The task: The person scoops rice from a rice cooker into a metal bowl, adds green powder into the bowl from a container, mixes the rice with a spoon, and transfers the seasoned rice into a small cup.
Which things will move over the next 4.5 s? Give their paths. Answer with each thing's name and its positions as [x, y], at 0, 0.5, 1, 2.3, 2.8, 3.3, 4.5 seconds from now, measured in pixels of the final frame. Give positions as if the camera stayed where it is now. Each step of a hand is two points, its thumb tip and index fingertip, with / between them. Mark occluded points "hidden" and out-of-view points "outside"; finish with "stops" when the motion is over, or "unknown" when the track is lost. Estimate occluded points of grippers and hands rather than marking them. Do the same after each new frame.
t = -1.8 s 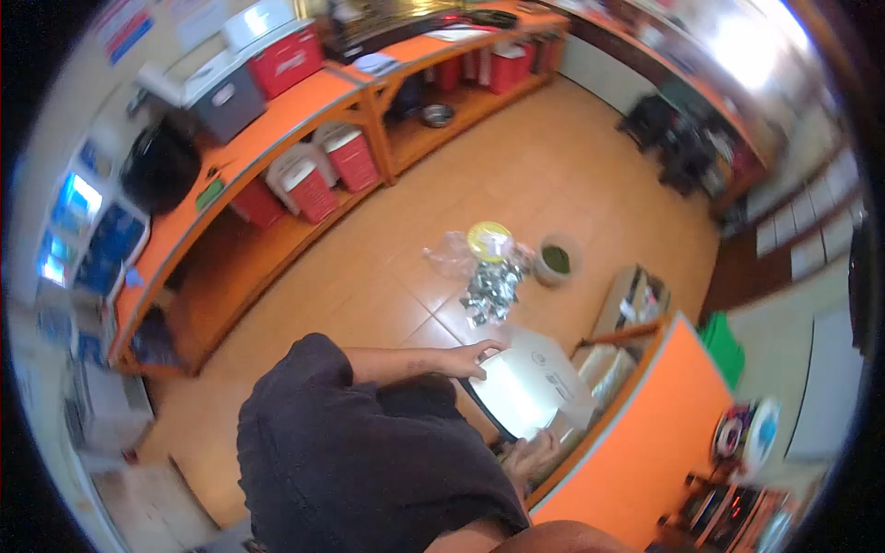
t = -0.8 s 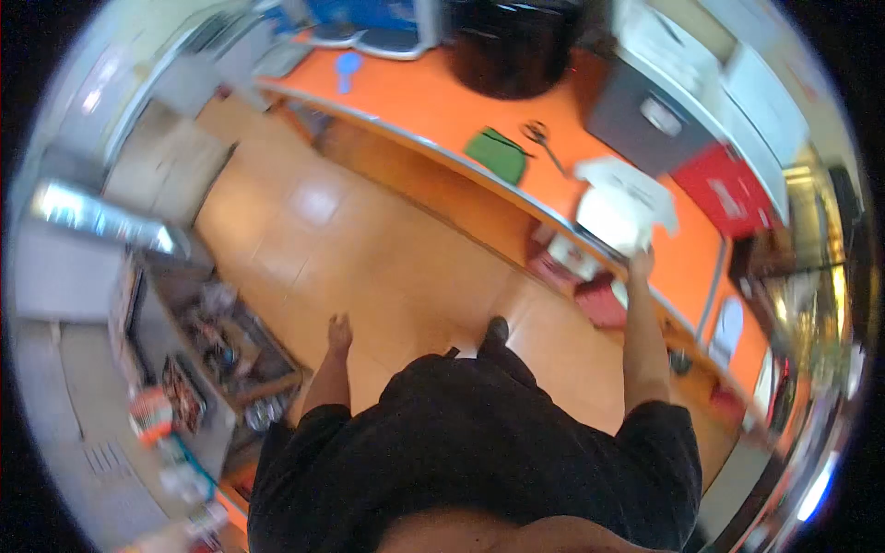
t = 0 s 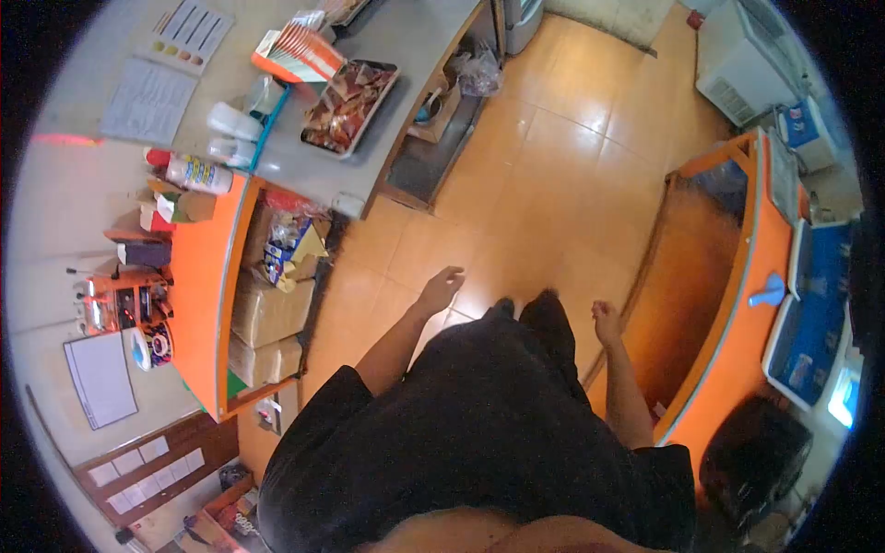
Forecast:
metal mixing bowl: [430, 105] [456, 112] [472, 118] [757, 408] stops
small blue cup: hidden hidden [458, 136] [740, 383] stops
white rice paddle: hidden hidden [477, 131] [726, 417] stops
left hand: [462, 281]/[459, 275] [440, 124]/[432, 124] [484, 152]/[484, 154] [783, 452]/[798, 442] unknown
right hand: [594, 307]/[594, 307] [571, 201]/[570, 205] [562, 209]/[564, 211] unknown

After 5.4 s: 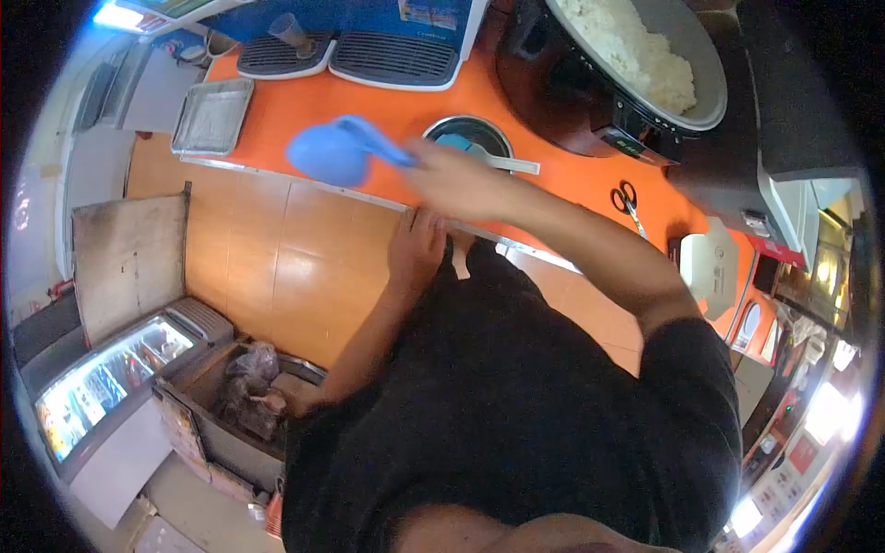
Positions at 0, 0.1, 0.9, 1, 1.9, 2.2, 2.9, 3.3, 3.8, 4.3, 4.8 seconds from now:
metal mixing bowl: [469, 147] [469, 147] [469, 147] [469, 147] [469, 147] [469, 147] [469, 147] [469, 147] [464, 164] [464, 162] [458, 166]
small blue cup: [454, 142] [444, 143] [365, 153] stops
white rice paddle: [505, 163] [506, 164] [515, 175] [545, 193] hidden hidden [594, 199] stops
blue rice scoop: [346, 149] [461, 170] [601, 191] [633, 214] [647, 45] [621, 72] [601, 65] [629, 60] [595, 112] [517, 157] [529, 168]
left hand: [442, 223]/[435, 211] [466, 178]/[457, 160] [356, 161]/[345, 162] [357, 160]/[345, 161] [639, 155]/[643, 131] [631, 158]/[644, 135] [633, 158]/[637, 141] [514, 129]/[511, 120] [424, 173]/[417, 171] [428, 177]/[421, 177] [429, 190]/[430, 193]
right hand: [408, 176]/[412, 173] [508, 198]/[511, 187] [579, 203]/[585, 205] [602, 225]/[602, 230] [667, 49]/[679, 50] [649, 76]/[662, 78] [632, 70]/[658, 87] [659, 74]/[673, 97] [619, 150]/[608, 165] [527, 195]/[541, 184] [554, 200]/[566, 183]

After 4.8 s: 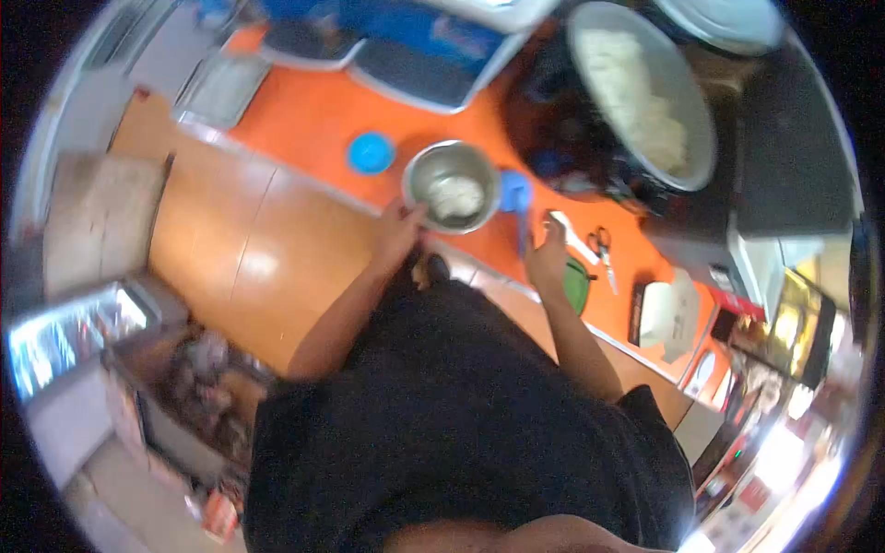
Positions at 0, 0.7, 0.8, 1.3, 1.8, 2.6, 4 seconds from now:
white paper takeout box: [664, 314] [664, 314] [664, 314] [664, 314] [664, 314] [664, 314] [688, 332]
black rice cooker lid: [719, 19] outside outside outside [646, 71] [629, 95] [629, 95]
left hand: [422, 205]/[420, 209] [387, 296]/[385, 295] [380, 305]/[380, 305] [395, 247]/[397, 245] [376, 147]/[384, 162] [380, 222]/[381, 223] [616, 273]/[615, 253]

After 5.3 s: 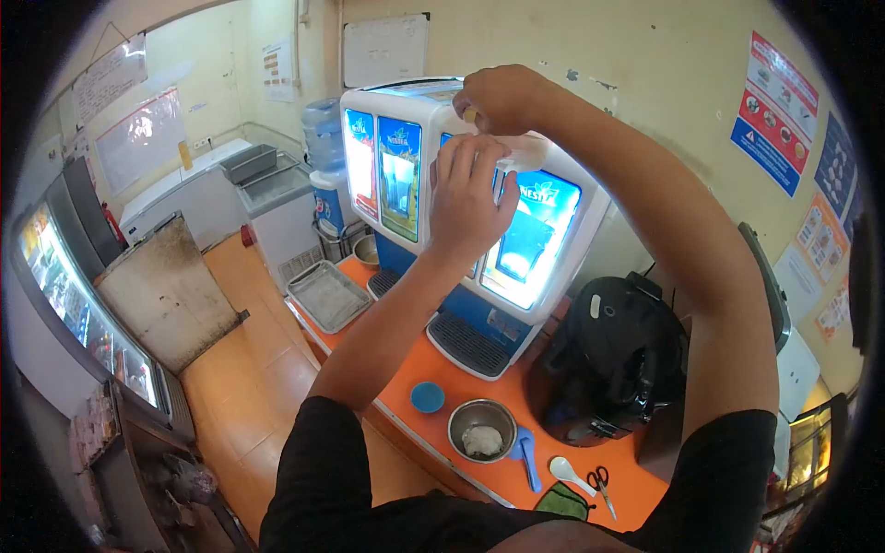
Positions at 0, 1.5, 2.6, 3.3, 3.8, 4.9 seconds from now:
metal mixing bowl: [483, 430] [483, 430] outside [121, 505] [108, 512] [108, 512]
white paper sheet: [509, 145] [637, 544] hidden hidden hidden hidden
left hand: [509, 178]/[502, 153] [632, 525]/[626, 518] outside [131, 517]/[133, 520] unknown
right hand: [483, 124]/[468, 111] [657, 550]/[659, 550] [496, 515]/[499, 509] [119, 434]/[121, 433] [118, 546]/[121, 547] unknown

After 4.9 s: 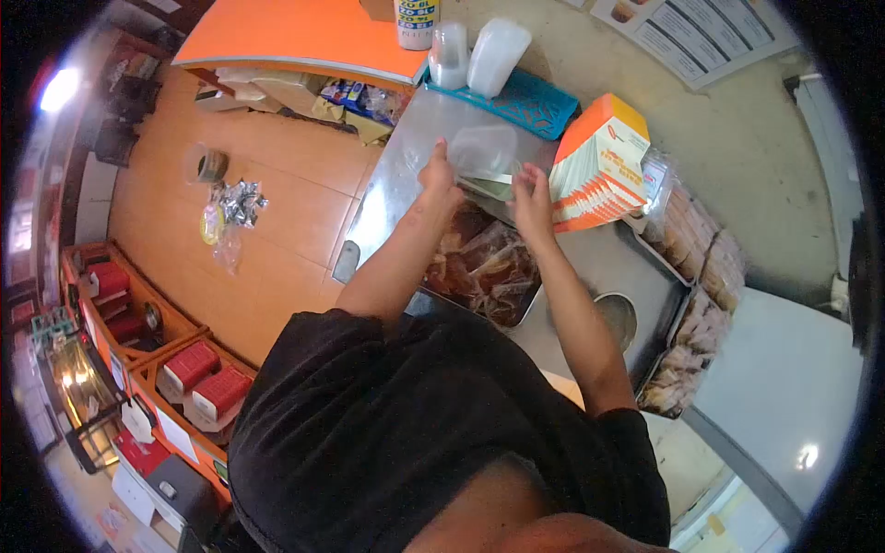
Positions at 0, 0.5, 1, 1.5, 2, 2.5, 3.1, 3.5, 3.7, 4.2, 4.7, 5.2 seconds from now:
clear tub of green powder: [483, 166] [488, 174] [494, 176] [494, 173] [493, 171] [492, 170] [494, 169] [537, 107] [544, 97] [551, 108] stops
clear plastic tub lid: [483, 149] [470, 142] [471, 143] [467, 139] [460, 127] [458, 126] [497, 164] [541, 100] [549, 91] [557, 104] stops
small white spoon: [488, 177] [489, 165] [492, 178] [516, 188] [616, 325] [609, 342] [502, 174] [547, 113] [557, 95] hidden hidden hidden
left hand: [443, 134]/[454, 144] [443, 142]/[449, 150] [451, 140]/[461, 148] [452, 140]/[465, 147] [461, 140]/[471, 145] [459, 141]/[470, 146] [471, 144]/[475, 148] [517, 91]/[515, 93] [526, 92]/[523, 90] [483, 123]/[496, 123] [382, 480]/[382, 473] [332, 536]/[343, 533]
right hand: [517, 176]/[521, 168] [496, 162]/[508, 161] [506, 176]/[511, 183] [532, 200]/[531, 208] [616, 349]/[611, 348] [600, 369]/[608, 366] [534, 194]/[536, 195] [555, 120]/[559, 121] [556, 107]/[565, 113] [462, 325]/[467, 309] [326, 502]/[334, 501] [232, 487]/[231, 489]

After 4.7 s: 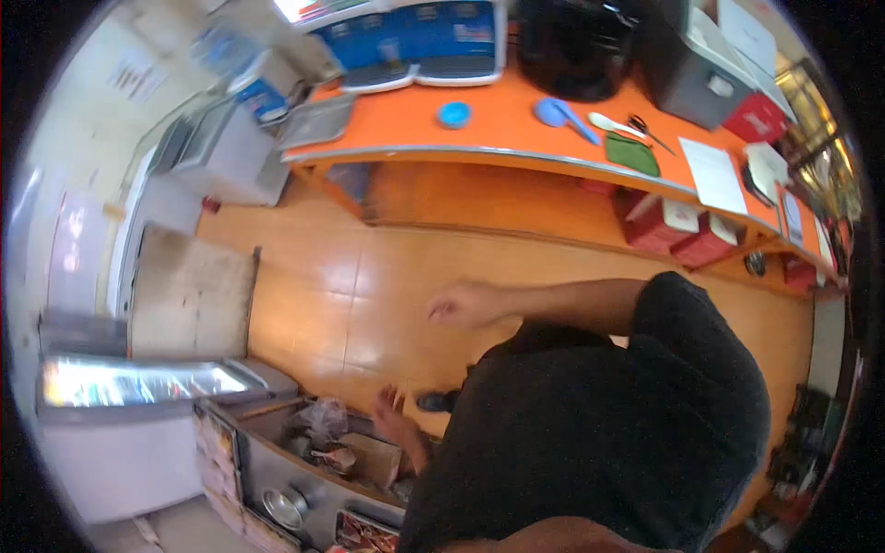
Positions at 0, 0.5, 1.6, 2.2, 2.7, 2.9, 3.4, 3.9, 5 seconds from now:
metal mixing bowl: [285, 506] [285, 506] [285, 506] [283, 466] [436, 169] [498, 113] [502, 105] [502, 101] [508, 99]
white rice paddle: [613, 126] [615, 105] [522, 187] [480, 150] [611, 111] [629, 107] [504, 97] [503, 92] [530, 111]
green pot holder: [632, 153] [632, 153] [632, 153] [632, 153] [632, 153] [653, 135] [630, 109] [630, 109] [643, 129]
left hand: [376, 403]/[384, 392] [451, 131]/[439, 140] [307, 500]/[319, 493] [315, 441]/[316, 443] [425, 187]/[416, 183] [480, 132]/[474, 127] [484, 122]/[486, 119] [488, 119]/[488, 121] [489, 113]/[495, 124]
right hand: [440, 321]/[432, 317] [626, 128]/[627, 122] [504, 205]/[507, 206] [503, 174]/[509, 182] [616, 133]/[615, 135] [635, 127]/[636, 129] [522, 106]/[525, 110] [521, 92]/[526, 95] [649, 135]/[661, 145]

